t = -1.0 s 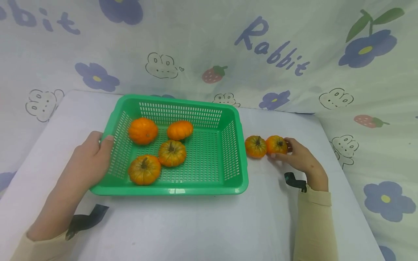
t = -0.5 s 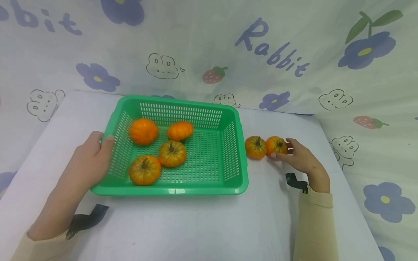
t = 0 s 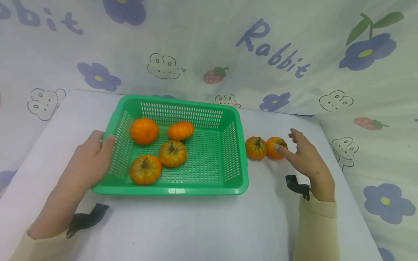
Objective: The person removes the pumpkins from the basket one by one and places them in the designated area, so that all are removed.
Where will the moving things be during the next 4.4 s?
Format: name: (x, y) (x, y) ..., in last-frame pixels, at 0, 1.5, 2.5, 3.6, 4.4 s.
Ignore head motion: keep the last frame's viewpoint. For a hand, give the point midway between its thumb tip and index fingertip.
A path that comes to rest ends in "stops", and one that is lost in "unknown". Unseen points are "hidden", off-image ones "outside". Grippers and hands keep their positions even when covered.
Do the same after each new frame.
small orange pumpkin with green-streaked top: (181, 130) (181, 130) (181, 130) (172, 129) (175, 140)
right hand: (281, 138) (200, 164) (171, 120) (167, 128) (167, 128)

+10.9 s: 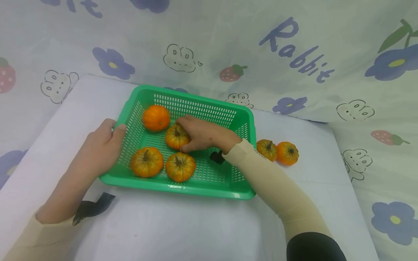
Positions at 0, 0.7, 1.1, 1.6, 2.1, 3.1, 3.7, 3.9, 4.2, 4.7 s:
small orange pumpkin with green-streaked top: (178, 137) (175, 136) (179, 131) (209, 143) (263, 156) (285, 177) (277, 183) (276, 181) (275, 179) (274, 177)
right hand: (173, 136) (172, 133) (179, 129) (210, 135) (258, 145) (277, 176) (267, 181) stops

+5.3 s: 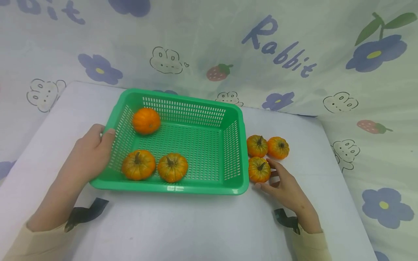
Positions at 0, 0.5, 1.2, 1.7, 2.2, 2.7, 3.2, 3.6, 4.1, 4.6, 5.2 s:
small orange pumpkin with green-streaked top: (259, 170) (259, 170) (252, 176) stops
small bright orange pumpkin: (146, 121) (146, 121) (146, 121) (146, 121) (146, 121) (146, 121) (146, 121) (146, 126) (145, 130) (144, 129) (150, 140)
right hand: (259, 173) (259, 171) (263, 170) (261, 159) (201, 151) (160, 138) (140, 125) (141, 128) (140, 130) (143, 125) (143, 125)

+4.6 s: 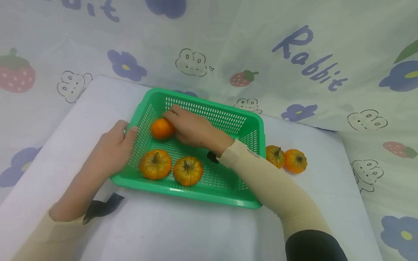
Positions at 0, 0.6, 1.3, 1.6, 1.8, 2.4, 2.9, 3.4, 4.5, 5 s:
small bright orange pumpkin: (163, 129) (168, 140) (167, 139) (167, 138) (167, 135) (170, 135) (169, 129) (169, 120) (279, 152) (312, 162)
right hand: (163, 125) (164, 125) (162, 139) (161, 139) (162, 136) (165, 138) (160, 129) (163, 120) (278, 154) (311, 164)

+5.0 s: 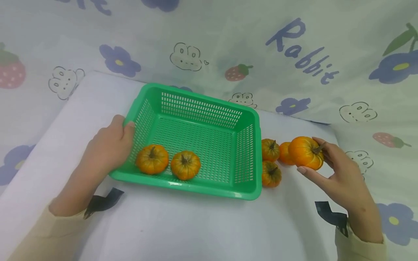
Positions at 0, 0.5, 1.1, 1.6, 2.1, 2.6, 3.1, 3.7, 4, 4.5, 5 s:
small bright orange pumpkin: (306, 153) (309, 166) (298, 174) (292, 177) stops
right hand: (305, 155) (307, 166) (297, 176) (291, 177) (290, 178) (291, 178) (291, 178) (290, 178) (290, 178) (291, 178) (297, 181)

